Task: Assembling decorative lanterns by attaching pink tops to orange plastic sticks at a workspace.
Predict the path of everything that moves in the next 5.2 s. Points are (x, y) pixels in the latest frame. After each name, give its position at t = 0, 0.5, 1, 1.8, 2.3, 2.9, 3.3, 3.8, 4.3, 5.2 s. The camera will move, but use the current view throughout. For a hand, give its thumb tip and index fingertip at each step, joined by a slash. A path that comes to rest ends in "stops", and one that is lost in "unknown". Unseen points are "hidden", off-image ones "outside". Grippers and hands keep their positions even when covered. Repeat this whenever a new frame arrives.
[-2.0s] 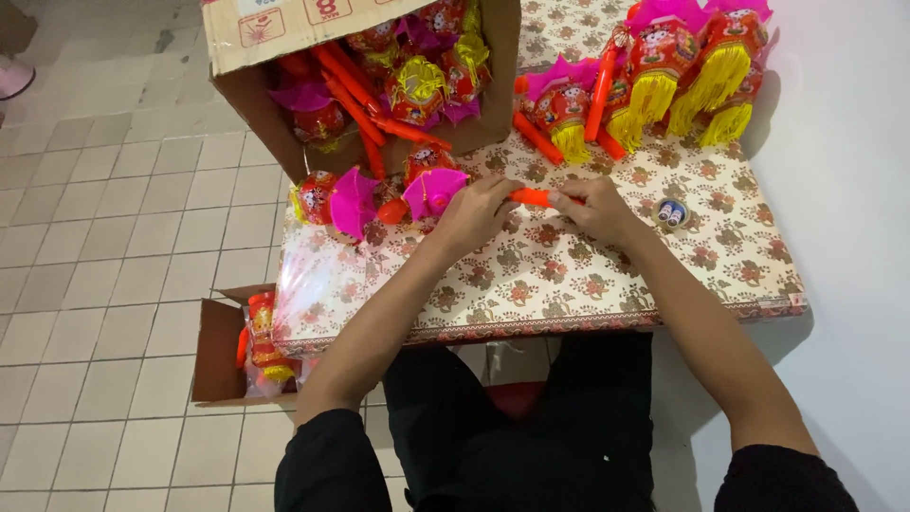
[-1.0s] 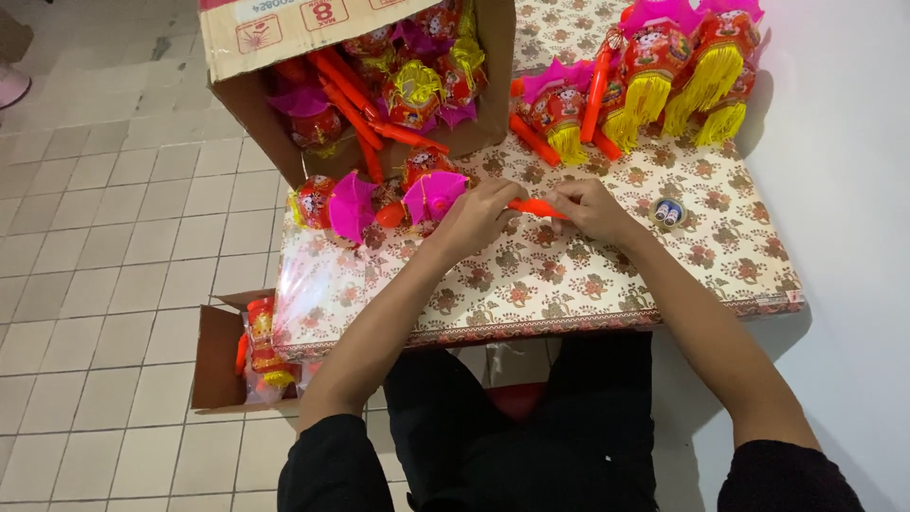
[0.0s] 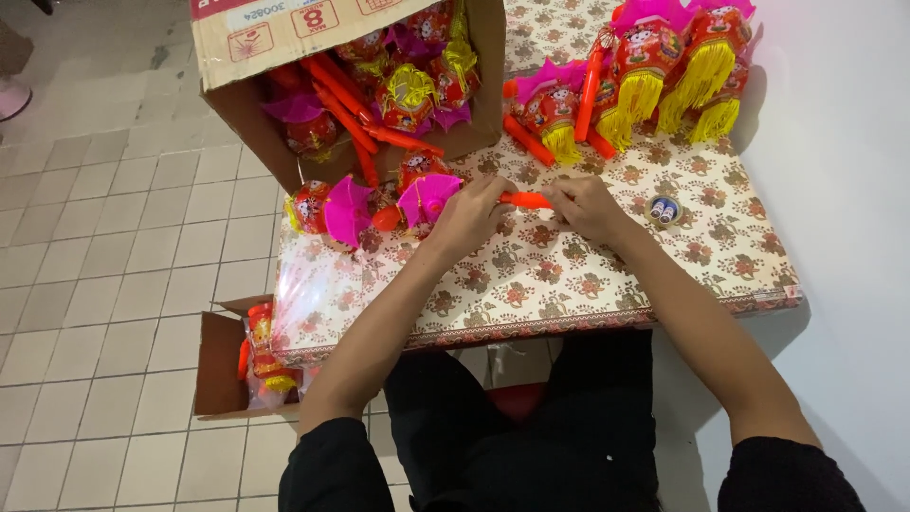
orange plastic stick handle: (529, 201) (530, 201) (536, 206) (536, 191) (522, 183) (522, 188) (519, 193) (516, 192) (527, 184) (521, 189)
left hand: (515, 209)/(513, 194) (517, 209)/(514, 196) (520, 211)/(523, 210) (527, 207)/(524, 171) (509, 197)/(504, 177) (514, 201)/(507, 186) (514, 206)/(511, 191) (510, 200)/(507, 193) (517, 195)/(508, 177) (508, 211)/(510, 188)
right hand: (542, 190)/(552, 214) (541, 191)/(554, 214) (546, 190)/(535, 214) (546, 187)/(537, 193) (545, 190)/(544, 166) (546, 191)/(549, 193) (531, 206)/(524, 193) (523, 217)/(522, 184) (545, 188)/(542, 172) (540, 197)/(534, 163)

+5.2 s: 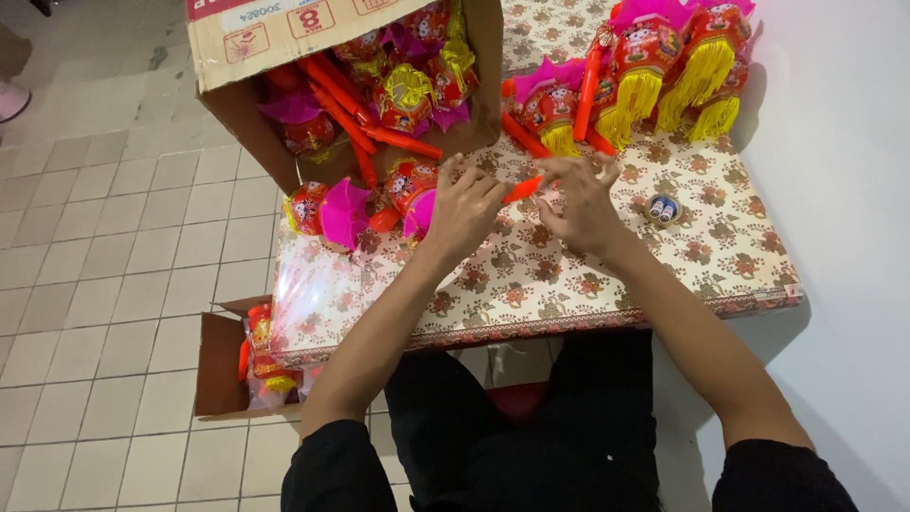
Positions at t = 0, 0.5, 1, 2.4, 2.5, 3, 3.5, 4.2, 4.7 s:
red lantern with pink top and yellow tassels: (412, 193) (412, 193) (479, 201) (493, 163) (494, 166) (471, 150) (456, 144) (471, 154) (483, 161)
orange plastic stick handle: (520, 189) (529, 191) (563, 157) hidden hidden hidden hidden hidden hidden
left hand: (507, 211)/(509, 188) (517, 198)/(513, 188) (463, 176)/(465, 146) (499, 187)/(479, 146) (502, 189)/(481, 144) (490, 174)/(449, 137) (465, 166)/(429, 141) (487, 180)/(450, 149) (498, 189)/(460, 153)
right hand: (539, 197)/(533, 163) (543, 193)/(540, 175) (553, 176)/(561, 166) (521, 207)/(522, 199) (522, 221)/(539, 229) (513, 231)/(512, 233) (505, 237)/(510, 248) (500, 237)/(511, 256) (517, 225)/(534, 232)

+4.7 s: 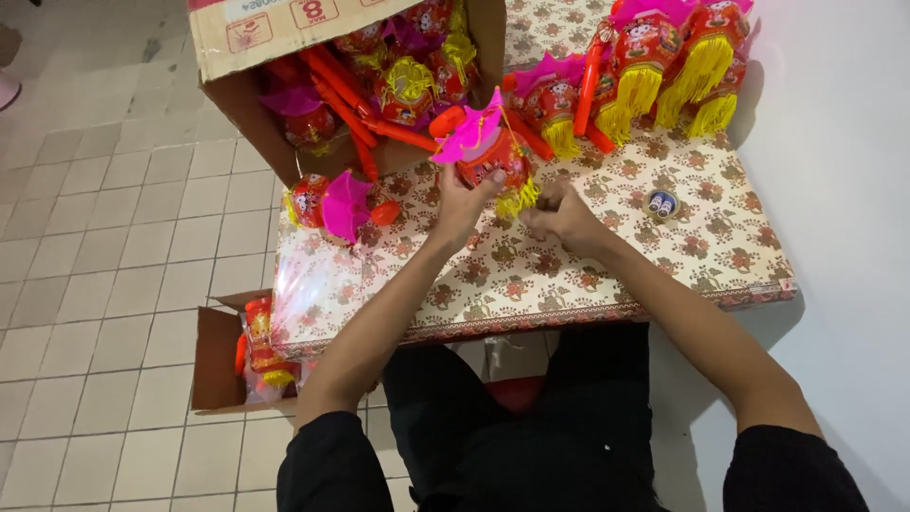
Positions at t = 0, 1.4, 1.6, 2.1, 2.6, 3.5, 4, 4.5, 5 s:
red lantern with pink top and yellow tassels: (486, 152) (489, 151) (469, 143) (477, 146) (503, 152) (485, 153) (508, 160) (497, 161) (497, 170)
left hand: (499, 181)/(461, 145) (506, 181)/(469, 146) (479, 170)/(442, 142) (491, 172)/(459, 140) (513, 180)/(480, 146) (498, 183)/(468, 146) (526, 187)/(514, 157) (508, 169)/(490, 146) (501, 205)/(497, 157)
right hand: (518, 217)/(535, 224) (507, 215)/(523, 227) (506, 232)/(505, 238) (505, 215)/(508, 227) (514, 204)/(522, 228) (498, 225)/(527, 245) (509, 222)/(535, 244) (505, 226)/(527, 212) (535, 198)/(537, 190)

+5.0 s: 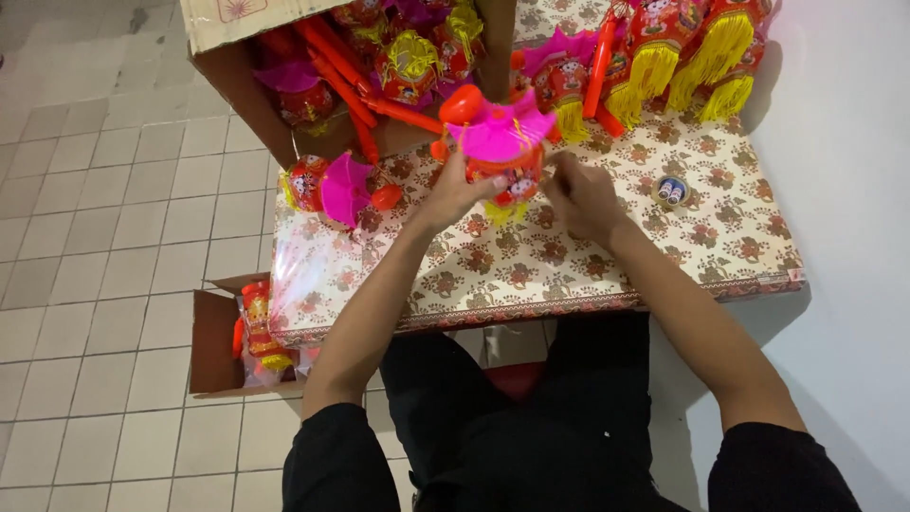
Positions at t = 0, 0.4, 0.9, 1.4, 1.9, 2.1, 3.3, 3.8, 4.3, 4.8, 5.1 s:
red lantern with pink top and yellow tassels: (503, 154) (521, 164) (492, 140) (491, 132) (520, 149) (519, 147) (501, 130) (495, 125) (492, 125) (494, 156) (491, 160)
orange plastic stick handle: (439, 149) (456, 150) (455, 147) (454, 145) (453, 142) (454, 138) (433, 134) (429, 130) hidden hidden hidden
left hand: (507, 191)/(504, 140) (521, 202)/(507, 133) (485, 164)/(469, 116) (502, 168)/(462, 101) (530, 189)/(499, 125) (523, 188)/(489, 128) (510, 164)/(469, 113) (509, 156)/(467, 107) (496, 154)/(463, 108) (470, 161)/(483, 124) (456, 165)/(470, 126)
right hand: (541, 183)/(544, 175) (568, 162)/(562, 171) (571, 174)/(559, 195) (534, 185)/(551, 199) (551, 167)/(555, 155) (559, 168)/(559, 163) (528, 192)/(531, 187) (531, 195)/(537, 188) (523, 213)/(528, 209) (557, 176)/(551, 146) (544, 177)/(545, 178)

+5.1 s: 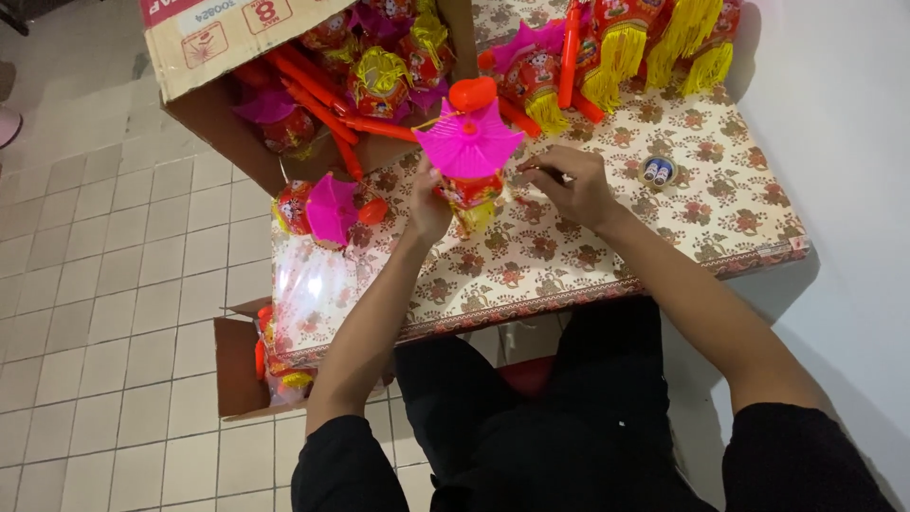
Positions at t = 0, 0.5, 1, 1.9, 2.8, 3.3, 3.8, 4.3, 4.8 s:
red lantern with pink top and yellow tassels: (469, 162) (441, 167) (474, 183) (485, 139) (430, 126) (432, 128) (429, 126) (427, 121) (466, 131)
orange plastic stick handle: hidden (498, 164) (468, 157) (406, 143) (357, 158) (353, 161) (361, 159) (370, 161) hidden
left hand: (435, 171)/(445, 131) (407, 170)/(427, 159) (441, 173)/(457, 172) (501, 184)/(444, 128) (469, 167)/(366, 143) (466, 166)/(367, 146) (458, 161)/(389, 142) (453, 150)/(392, 124) (482, 172)/(436, 127)
right hand: (518, 174)/(521, 174) (517, 201)/(524, 200) (521, 188)/(523, 182) (564, 127)/(556, 127) (458, 211)/(461, 202) (467, 197)/(472, 180) (462, 206)/(467, 189) (469, 201)/(472, 197) (489, 166)/(497, 135)

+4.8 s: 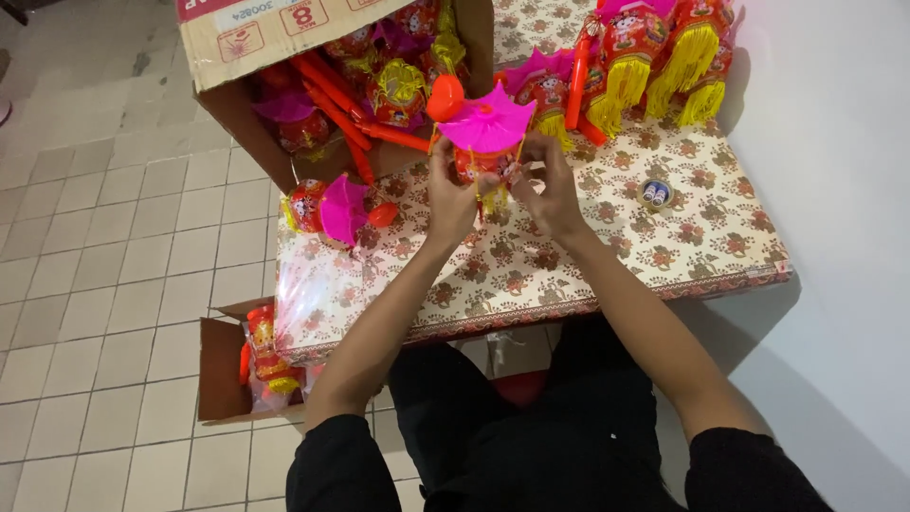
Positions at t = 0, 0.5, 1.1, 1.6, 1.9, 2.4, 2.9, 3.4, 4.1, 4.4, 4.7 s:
red lantern with pink top and yellow tassels: (486, 139) (524, 139) (525, 142) (523, 141) (526, 137) (545, 131) (588, 139) (568, 148) (591, 149) (578, 158) (579, 156)
orange plastic stick handle: hidden hidden (473, 153) (468, 147) (475, 137) (491, 134) (509, 189) (505, 224) (573, 224) (572, 251) (553, 235)
left hand: (500, 179)/(457, 135) (497, 175)/(483, 132) (484, 155)/(463, 130) (481, 156)/(479, 147) (485, 158)/(484, 157) (490, 166)/(499, 173) (481, 190)/(476, 205) (508, 184)/(511, 183) (521, 207)/(502, 217) (526, 195)/(516, 179) (527, 196)/(521, 196)
right hand: (507, 174)/(515, 145) (524, 179)/(537, 122) (543, 181)/(542, 122) (540, 183)/(541, 125) (545, 176)/(552, 123) (567, 164)/(564, 113) (637, 143)/(597, 115) (615, 142)/(577, 130) (618, 151)/(574, 131) (625, 156)/(581, 135) (626, 157)/(584, 135)

